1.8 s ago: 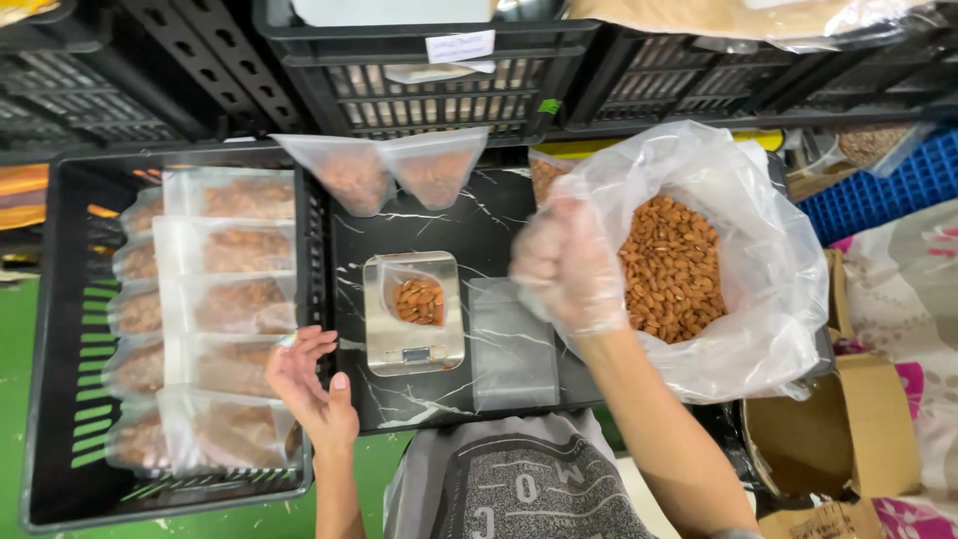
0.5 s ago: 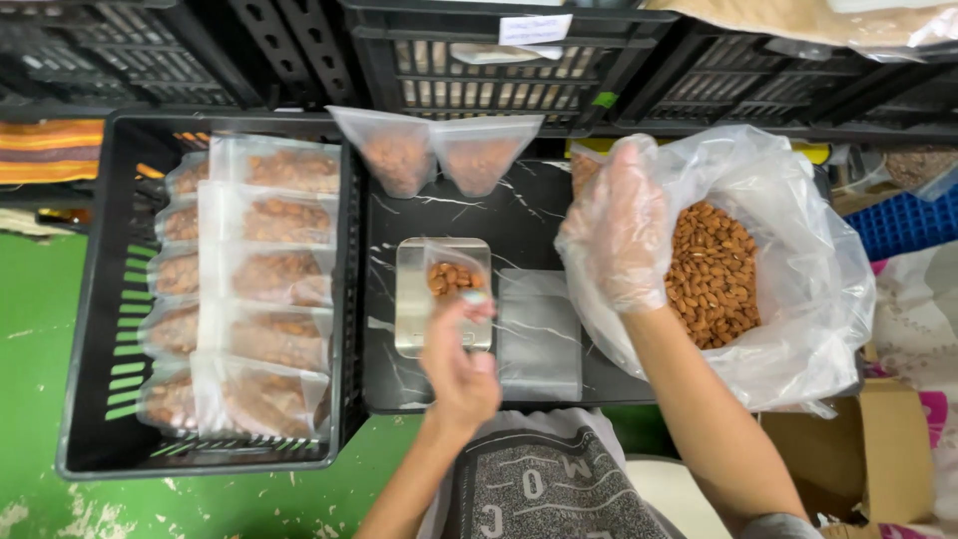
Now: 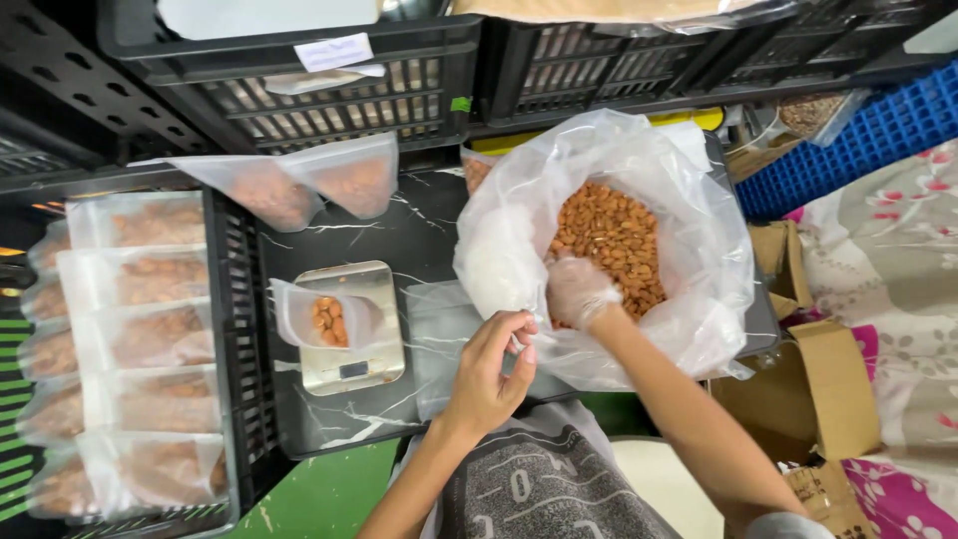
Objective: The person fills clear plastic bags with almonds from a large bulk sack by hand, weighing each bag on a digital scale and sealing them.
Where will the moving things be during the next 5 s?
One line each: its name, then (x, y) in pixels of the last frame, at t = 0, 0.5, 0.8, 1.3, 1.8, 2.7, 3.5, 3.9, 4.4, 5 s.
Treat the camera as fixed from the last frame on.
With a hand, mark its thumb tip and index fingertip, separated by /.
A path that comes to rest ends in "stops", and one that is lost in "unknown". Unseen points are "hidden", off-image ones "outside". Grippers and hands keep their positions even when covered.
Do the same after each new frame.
clear plastic zip pouch: (325, 316) (325, 316) (325, 316) (325, 316) (325, 316) (325, 316) (325, 316) (335, 315) (339, 334) (337, 308)
handful of almonds: hidden (577, 243) (411, 282) (278, 306) (433, 269) hidden hidden hidden hidden hidden
left hand: (529, 347)/(534, 322) (442, 358)/(449, 338) (315, 405)/(335, 374) (180, 446)/(210, 414) (370, 374)/(380, 358) (529, 322)/(537, 322) (257, 360)/(258, 343) (310, 341)/(301, 261) (337, 377)/(335, 314) (338, 340)/(324, 318)
right hand: (546, 287)/(549, 275) (575, 227)/(571, 223) (397, 265)/(391, 257) (266, 305)/(275, 297) (433, 267)/(431, 261) (549, 293)/(559, 292) (528, 254)/(529, 267) (320, 376)/(338, 281) (329, 388)/(320, 315) (327, 341)/(320, 311)

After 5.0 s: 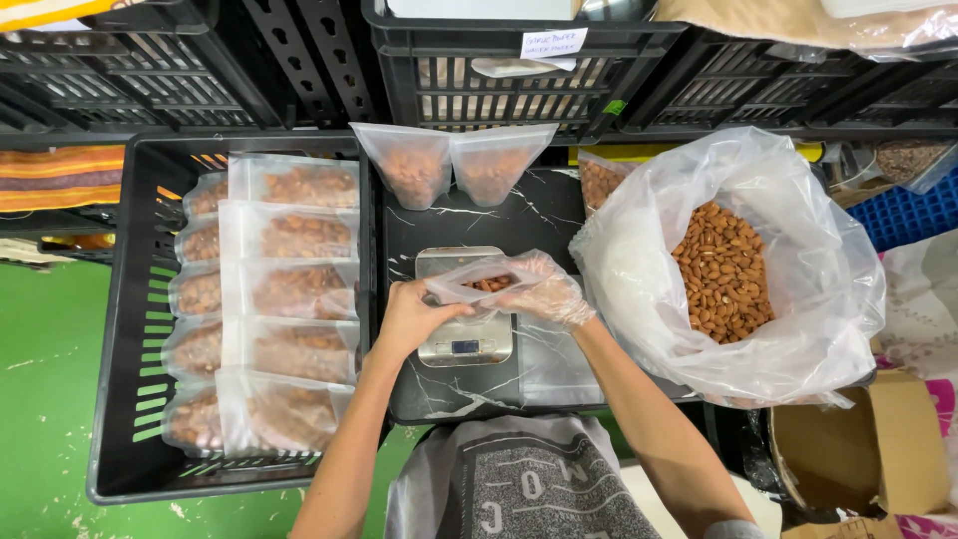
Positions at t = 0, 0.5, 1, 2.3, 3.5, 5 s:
clear plastic zip pouch: (482, 283) (474, 286) (461, 303) (432, 223) (415, 217) (420, 215)
clear plastic zip pouch: (557, 359) (557, 359) (557, 359) (557, 359) (557, 359) (531, 329)
left hand: (472, 315)/(459, 292) (455, 291)/(450, 283) (445, 297)/(457, 299) (373, 214)/(370, 229) (355, 203)/(353, 189) (487, 363)/(493, 368)
right hand: (480, 312)/(473, 283) (501, 291)/(493, 276) (470, 292)/(469, 297) (491, 218)/(509, 219) (453, 269)/(442, 266) (550, 258)/(544, 243)

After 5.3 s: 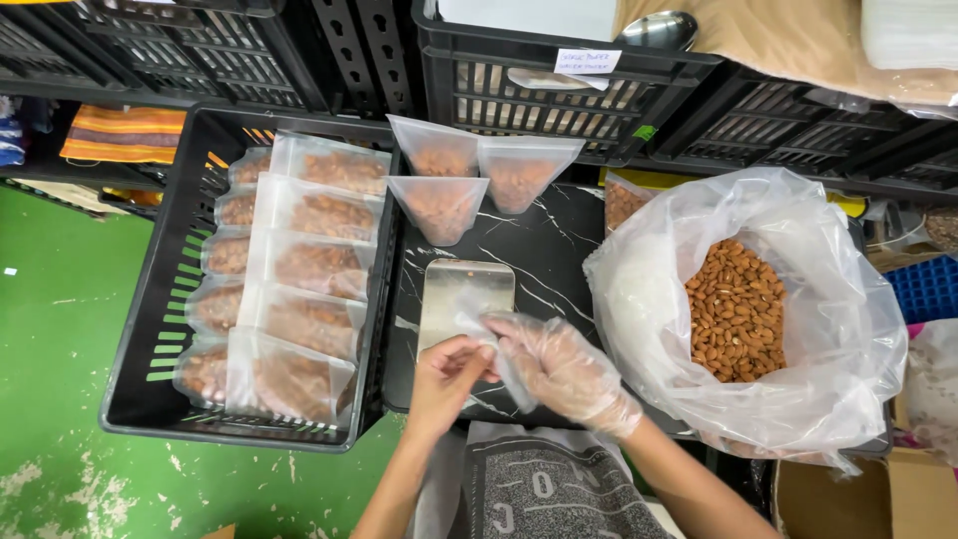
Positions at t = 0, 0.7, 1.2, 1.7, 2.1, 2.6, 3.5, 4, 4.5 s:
clear plastic zip pouch: (494, 344) (466, 335) (461, 334) (436, 311) (432, 309) (423, 311) (451, 272) (469, 281) (511, 320)
left hand: (492, 350)/(494, 356) (498, 354)/(491, 352) (491, 355)/(485, 359) (468, 352)/(472, 367) (468, 356)/(450, 385) (461, 357)/(455, 380) (472, 349)/(467, 359) (497, 367)/(491, 376) (517, 371)/(492, 386)
right hand: (503, 341)/(469, 318) (503, 339)/(471, 323) (493, 343)/(463, 326) (480, 364)/(468, 352) (480, 363)/(492, 376) (466, 348)/(480, 362) (501, 348)/(510, 357) (468, 290)/(462, 303) (464, 286)/(465, 276)

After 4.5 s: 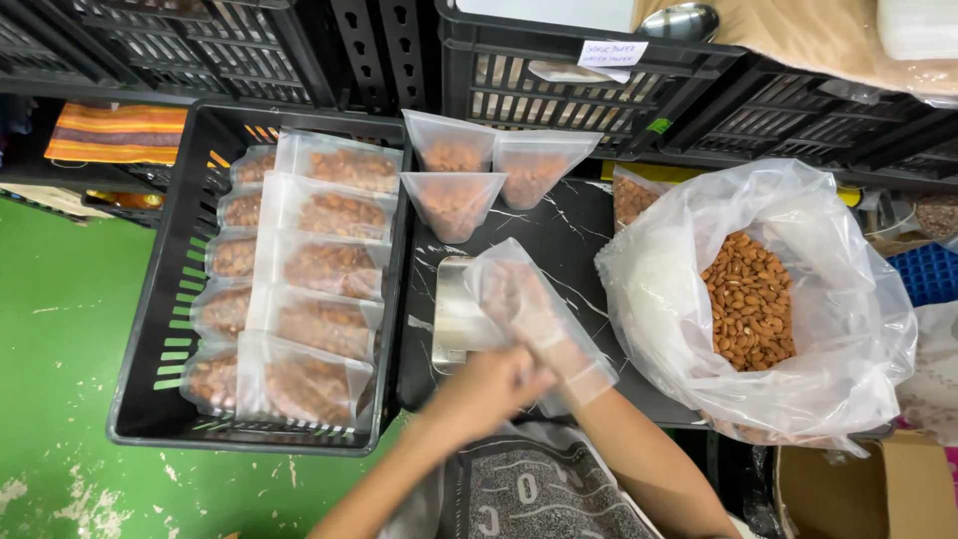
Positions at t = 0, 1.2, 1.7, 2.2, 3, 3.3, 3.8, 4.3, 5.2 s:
clear plastic zip pouch: (531, 319) (620, 316) (669, 340) (673, 344) (674, 357) (725, 348) (756, 336) (753, 336) (751, 321)
handful of almonds: hidden hidden hidden hidden (789, 281) (824, 278) (866, 284) (874, 290) hidden
left hand: (542, 370)/(517, 387) (679, 380)/(685, 295) (716, 372)/(723, 290) (723, 378)/(719, 291) (737, 370)/(738, 279) (778, 359)/(786, 275) (800, 348)/(792, 265) (794, 358)/(770, 274) (781, 355)/(735, 268)
right hand: (481, 286)/(480, 276) (667, 358)/(666, 326) (740, 273)/(734, 252) (713, 321)/(698, 329) (775, 246)/(773, 260) (816, 249)/(802, 263) (914, 247)/(876, 253) (920, 265)/(871, 273) (721, 238)/(743, 259)

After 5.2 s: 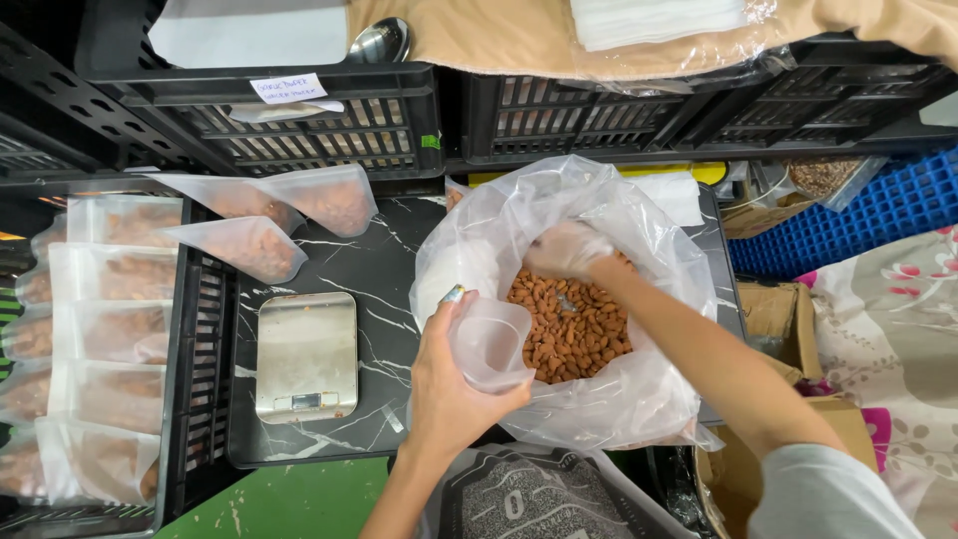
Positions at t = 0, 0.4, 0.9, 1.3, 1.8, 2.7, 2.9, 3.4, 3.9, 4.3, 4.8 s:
clear plastic zip pouch: (485, 350) (480, 349) (475, 348) (480, 346) (496, 362) (496, 357) (496, 354) (456, 353) (433, 347) (461, 352) (482, 355)
handful of almonds: hidden hidden hidden (549, 330) (588, 289) (552, 301) hidden hidden hidden hidden hidden
handful of almonds: hidden hidden hidden hidden hidden hidden hidden hidden hidden (557, 310) (568, 289)
left hand: (528, 380)/(456, 297) (522, 375)/(448, 298) (517, 373)/(439, 297) (522, 374)/(447, 293) (549, 379)/(506, 298) (544, 383)/(491, 302) (543, 382)/(487, 298) (497, 380)/(412, 299) (469, 359)/(378, 283) (503, 384)/(428, 298) (533, 383)/(493, 279)
right hand: (514, 249)/(545, 267) (515, 365)/(511, 352) (493, 356)/(508, 352) (527, 296)/(526, 316) (610, 253)/(602, 259) (581, 303)/(563, 315) (605, 286)/(580, 299) (499, 278)/(521, 298) (490, 360)/(497, 371) (551, 269)/(539, 298) (602, 244)/(561, 267)

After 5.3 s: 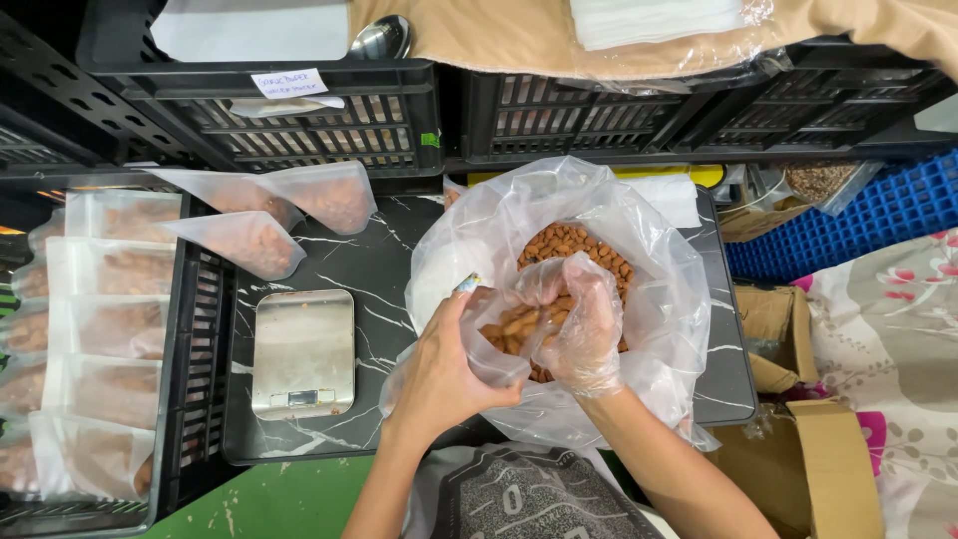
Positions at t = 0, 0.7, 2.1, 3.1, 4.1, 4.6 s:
clear plastic zip pouch: (482, 347) (459, 358) (254, 357) stops
left hand: (515, 386)/(466, 290) (485, 388)/(410, 315) (180, 401)/(176, 372) (233, 408)/(239, 398) (217, 405)/(227, 397) (318, 462)/(326, 456)
right hand: (579, 266)/(550, 301) (490, 301)/(487, 327) (342, 268)/(341, 312) (574, 278)/(579, 293) (363, 430)/(330, 445) (360, 448)/(359, 466)

